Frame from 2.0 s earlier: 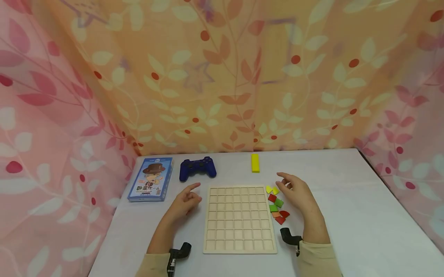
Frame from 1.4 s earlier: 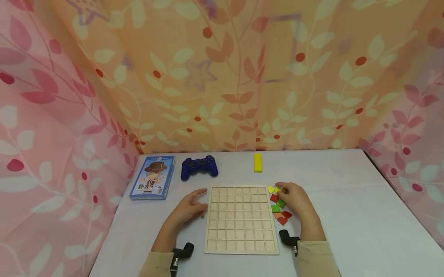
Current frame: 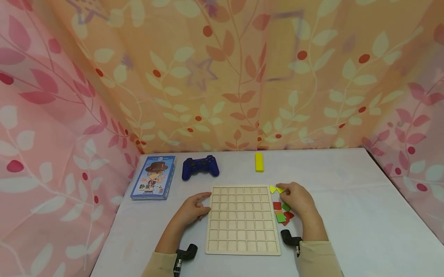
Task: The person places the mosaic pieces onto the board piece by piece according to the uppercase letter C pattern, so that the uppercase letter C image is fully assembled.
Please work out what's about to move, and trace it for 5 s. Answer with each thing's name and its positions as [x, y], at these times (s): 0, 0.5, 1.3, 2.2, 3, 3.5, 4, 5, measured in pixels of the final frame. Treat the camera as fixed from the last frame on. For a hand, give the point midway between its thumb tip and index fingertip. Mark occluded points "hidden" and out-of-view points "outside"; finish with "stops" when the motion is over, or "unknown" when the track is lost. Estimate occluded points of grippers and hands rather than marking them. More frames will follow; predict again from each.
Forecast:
yellow quarter-circle mosaic piece: [280, 190] [283, 189] [283, 180] [259, 187] [247, 195] stops
right hand: [280, 192] [281, 191] [281, 181] [256, 190] [244, 197] [245, 198] [244, 199] [256, 185]

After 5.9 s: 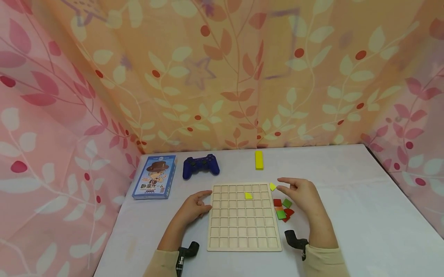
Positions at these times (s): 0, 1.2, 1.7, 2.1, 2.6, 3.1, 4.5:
red square mosaic piece: [277, 202] [276, 201] [276, 198] [278, 194] [279, 184] [274, 178] [239, 190]
right hand: [278, 184] [279, 202] [279, 199] [280, 196] [282, 187] [277, 179] [240, 191]

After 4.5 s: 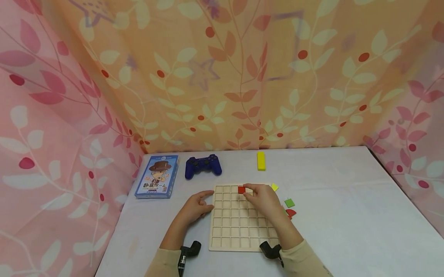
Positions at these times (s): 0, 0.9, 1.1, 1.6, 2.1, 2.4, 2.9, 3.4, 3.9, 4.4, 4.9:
red square mosaic piece: [241, 190] [254, 197] [255, 196] [247, 193] [244, 197] stops
right hand: [243, 191] [254, 199] [255, 200] [245, 196] [242, 199] [244, 199] [241, 198] [245, 191] [259, 184] [274, 183] [277, 186]

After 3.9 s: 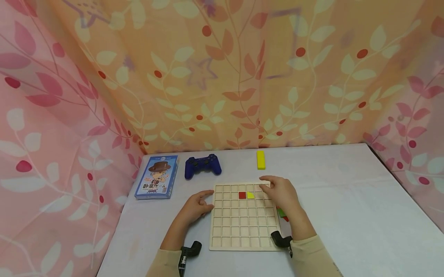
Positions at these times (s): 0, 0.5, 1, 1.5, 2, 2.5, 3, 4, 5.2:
yellow quarter-circle mosaic piece: [274, 186] [274, 186] [274, 186] [275, 187] [279, 182] [273, 175] [253, 178] [231, 192] [234, 196]
right hand: [259, 183] [274, 182] [277, 185] [278, 187] [281, 182] [275, 175] [255, 179] [232, 193] [236, 196]

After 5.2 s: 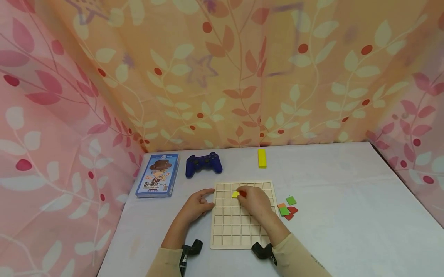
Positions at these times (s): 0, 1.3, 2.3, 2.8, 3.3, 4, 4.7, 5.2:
green square mosaic piece: [291, 200] [291, 200] [291, 200] [291, 201] [292, 196] [285, 186] [262, 190] [242, 198]
right hand: [237, 195] [262, 180] [296, 195] [295, 203] [296, 198] [288, 189] [264, 194] [244, 201]

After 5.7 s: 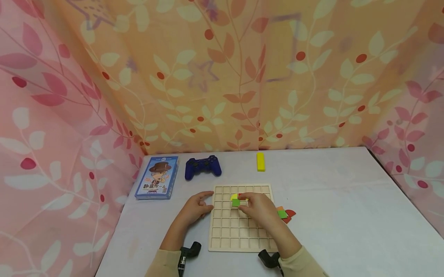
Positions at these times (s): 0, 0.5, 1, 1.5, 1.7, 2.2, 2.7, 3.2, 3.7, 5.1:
green square mosaic piece: [283, 215] [283, 215] [283, 215] [283, 215] [283, 215] [283, 215] [283, 215] [283, 215] [282, 213] [279, 196]
right hand: [237, 204] [235, 207] [235, 206] [240, 200] [244, 199] [253, 195] [266, 195] [280, 205] [284, 216] [282, 198]

